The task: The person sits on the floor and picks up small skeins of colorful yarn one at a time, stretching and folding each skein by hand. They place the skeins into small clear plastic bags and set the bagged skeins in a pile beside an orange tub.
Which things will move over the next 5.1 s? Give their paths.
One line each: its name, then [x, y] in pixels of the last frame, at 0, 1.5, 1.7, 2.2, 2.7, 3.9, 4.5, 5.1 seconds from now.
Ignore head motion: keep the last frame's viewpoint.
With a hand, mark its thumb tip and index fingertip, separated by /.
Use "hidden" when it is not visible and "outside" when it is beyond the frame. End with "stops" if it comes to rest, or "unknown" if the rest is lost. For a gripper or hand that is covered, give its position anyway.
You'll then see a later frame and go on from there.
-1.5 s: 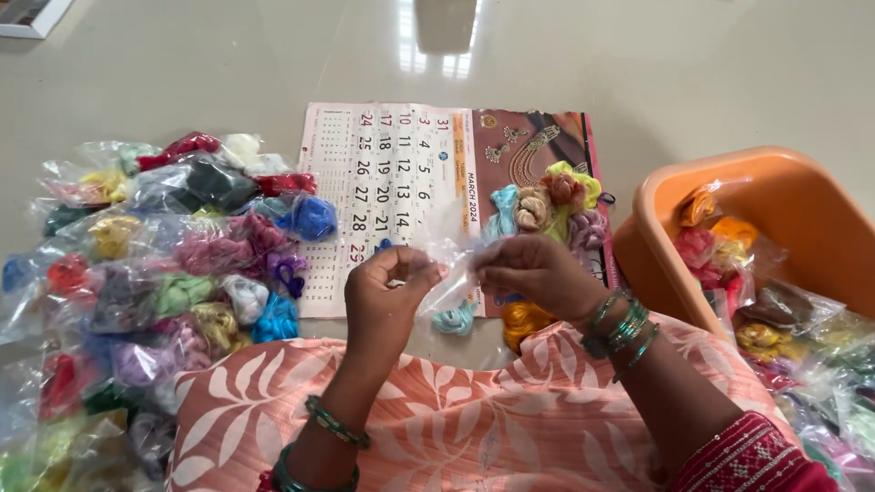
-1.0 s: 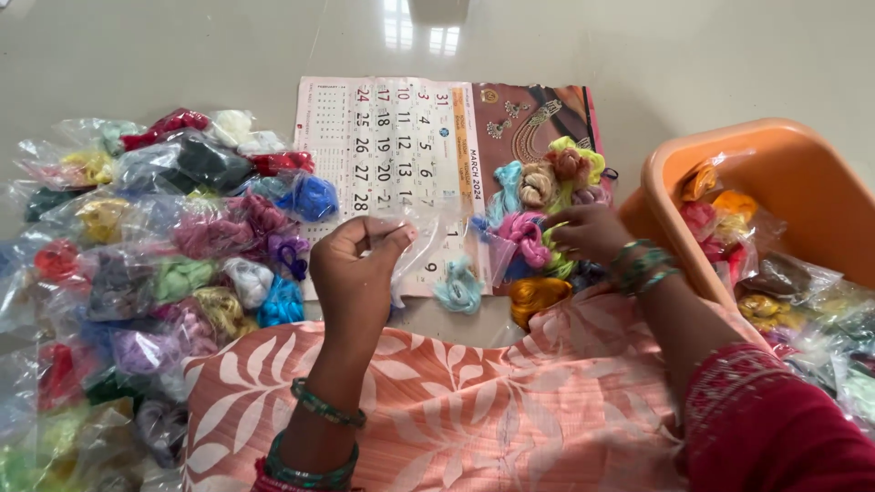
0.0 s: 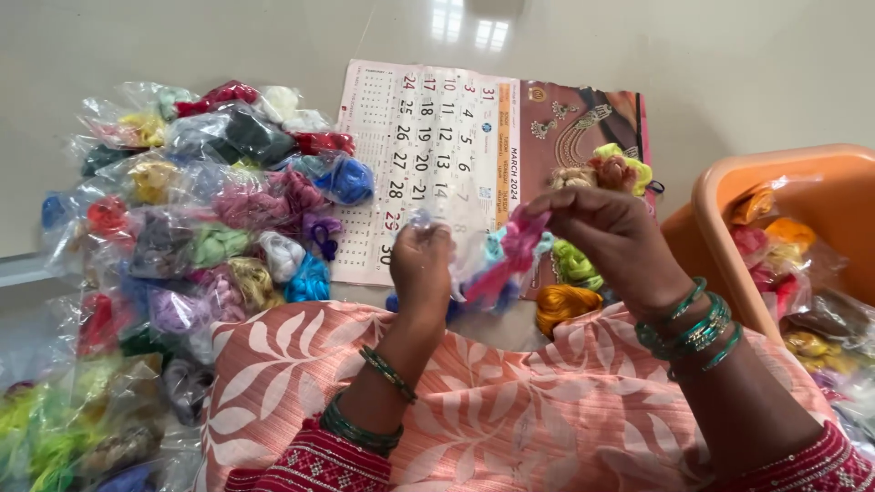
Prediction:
pink yarn skein: [511, 254] [568, 227] [530, 260] [524, 256] [496, 272] [490, 275] [493, 265] [482, 294]
small clear plastic bag: [462, 260] [488, 263] [496, 252] [481, 245] [475, 242] [488, 277] [493, 270] [482, 294]
left hand: [443, 228]/[443, 230] [476, 247]/[477, 244] [486, 248]/[486, 245] [473, 237]/[462, 231] [446, 254]/[461, 211] [481, 270]/[481, 232] [480, 276]/[494, 246] [482, 284]/[490, 258]
right hand: [555, 221]/[531, 213] [561, 224]/[539, 196] [523, 249]/[519, 218] [508, 259]/[513, 246] [486, 277]/[480, 248] [504, 279]/[523, 231] [513, 296]/[484, 275] [485, 315]/[475, 296]

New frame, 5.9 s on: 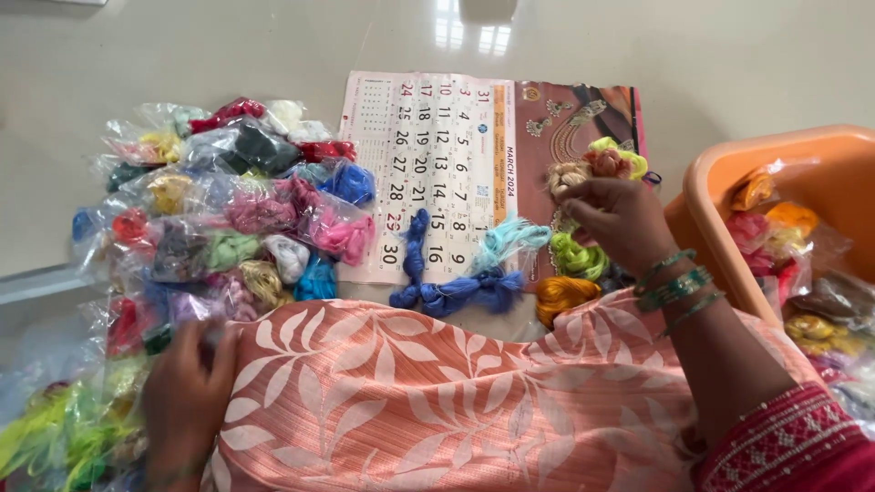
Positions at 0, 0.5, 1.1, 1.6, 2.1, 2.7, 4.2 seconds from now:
light blue yarn skein: [510, 242] [510, 242] [510, 242] [517, 244] [476, 286] stops
small clear plastic bag: hidden hidden hidden [478, 261] [500, 264] [489, 267] [465, 270]
right hand: [568, 206]/[561, 202] [601, 198]/[594, 196] [515, 264]/[524, 272] [543, 242]/[561, 242] [521, 233]/[516, 241] [510, 244]/[502, 231] [484, 266]/[484, 257]

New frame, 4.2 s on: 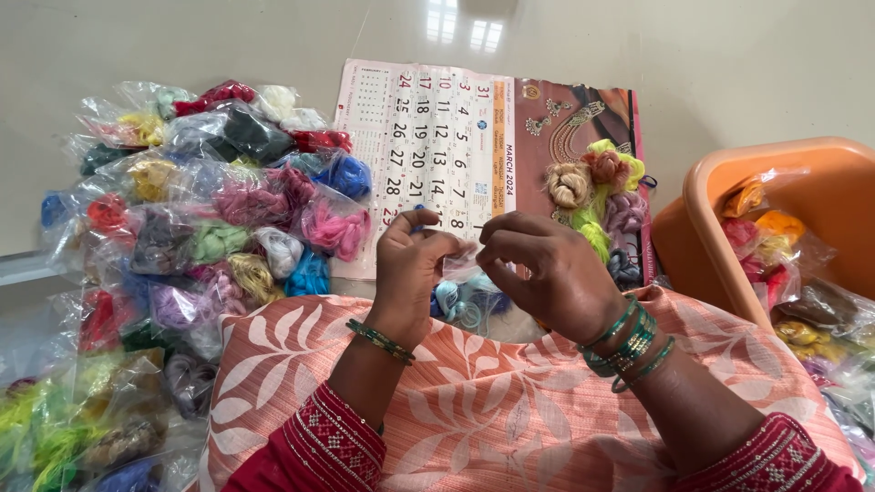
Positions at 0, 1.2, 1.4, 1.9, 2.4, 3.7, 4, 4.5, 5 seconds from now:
lime green yarn skein: [591, 234] [591, 234] [565, 250] [545, 236] [602, 204] [508, 256] [507, 269] [506, 277] [507, 281]
small clear plastic bag: [466, 271] [498, 240] [488, 233] [472, 217] [469, 227] [483, 273] [490, 294] [499, 295] [504, 307]
left hand: [457, 238]/[438, 215] [446, 238]/[452, 238] [444, 237]/[456, 226] [436, 233]/[449, 210] [448, 238]/[455, 223] [482, 266]/[480, 252] [486, 274]/[477, 263] [479, 284]/[479, 274] [473, 287]/[471, 282]
right hand: [487, 267]/[487, 258] [600, 230]/[605, 229] [549, 251]/[571, 240] [531, 262]/[535, 246] [612, 189]/[588, 185] [493, 264]/[506, 229] [480, 277]/[484, 247] [485, 287]/[486, 264] [481, 293]/[483, 278]

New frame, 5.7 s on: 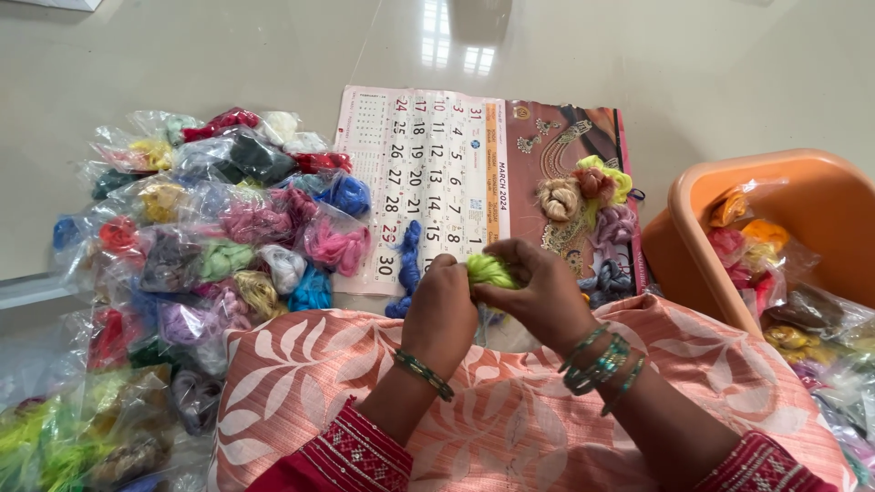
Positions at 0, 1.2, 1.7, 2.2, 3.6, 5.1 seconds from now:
lime green yarn skein: [489, 272] [497, 278] [493, 275] [482, 281] [477, 275] [305, 293]
small clear plastic bag: [488, 301] [497, 304] [488, 301] [482, 303] [475, 286] [301, 293]
left hand: [471, 290]/[467, 285] [480, 296]/[485, 276] [468, 287]/[472, 273] [463, 295]/[469, 274] [459, 284]/[467, 265] [262, 308]/[277, 282]
right hand: [479, 291]/[489, 256] [476, 286]/[491, 265] [486, 298]/[482, 262] [477, 294]/[476, 264] [481, 308]/[467, 285] [548, 248]/[544, 226]

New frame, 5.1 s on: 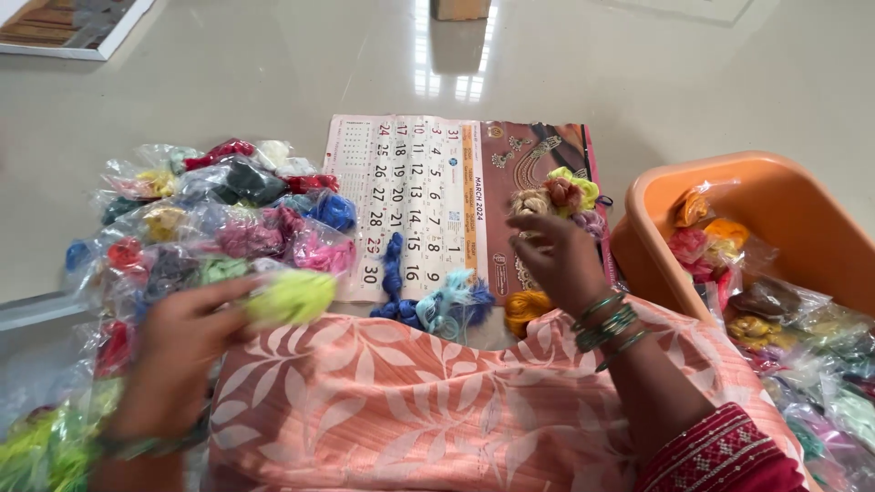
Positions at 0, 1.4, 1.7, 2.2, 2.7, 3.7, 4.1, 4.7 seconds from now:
lime green yarn skein: [291, 297] [345, 305] stops
small clear plastic bag: [287, 297] [345, 305] stops
small clear plastic bag: hidden hidden hidden outside [446, 374] [484, 291] [499, 278] [501, 290]
left hand: [250, 311]/[265, 288] [228, 451]/[222, 416] [234, 473]/[236, 452] [113, 456]/[116, 457] [384, 263]/[399, 261] [458, 276]/[464, 284] [491, 301]/[467, 254] [480, 288]/[487, 280]
right hand: [512, 244]/[509, 224] [549, 331]/[544, 318] [540, 338]/[533, 322] [543, 346]/[538, 324] [518, 326]/[486, 337] [516, 303]/[523, 264] [527, 301]/[534, 271] [515, 309]/[523, 282]

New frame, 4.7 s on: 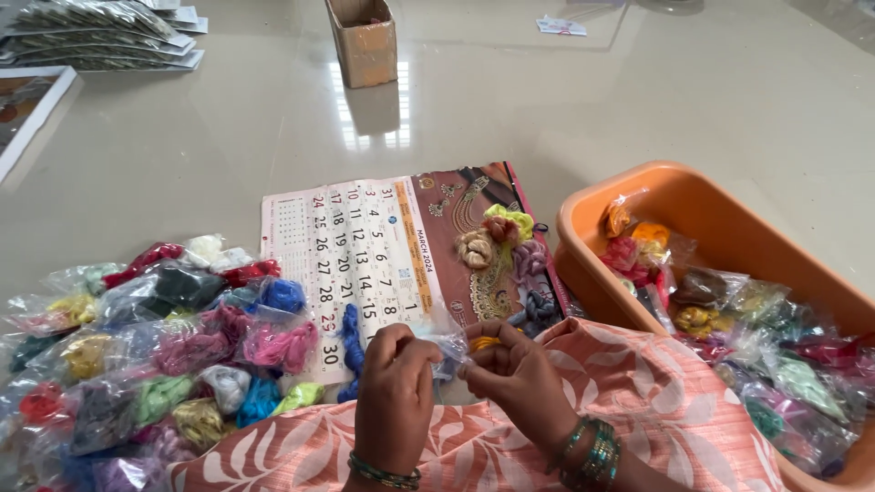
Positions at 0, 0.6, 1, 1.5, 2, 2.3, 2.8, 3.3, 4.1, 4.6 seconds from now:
beige yarn skein: [474, 249] [465, 255] [477, 252] [481, 331] [403, 359] [423, 348] [432, 337] [412, 351] [417, 358] [429, 362]
small clear plastic bag: [447, 353] [388, 338] [396, 340] [394, 339] [397, 393] [430, 389] [435, 384] [427, 377] [436, 375] [441, 374]
left hand: [425, 357]/[430, 348] [370, 350]/[372, 332] [380, 355]/[373, 335] [376, 355]/[374, 336] [403, 361]/[399, 343] [406, 360]/[399, 325] [415, 364]/[416, 319] [409, 364]/[410, 316] [420, 370]/[430, 315] [436, 376]/[440, 319]
right hand: [465, 368]/[468, 337] [451, 274]/[452, 255] [464, 278]/[460, 246] [459, 310]/[454, 297] [412, 352]/[395, 336] [413, 364]/[402, 353] [411, 356]/[422, 328] [414, 355]/[409, 338] [414, 337]/[418, 332] [419, 341]/[418, 331]

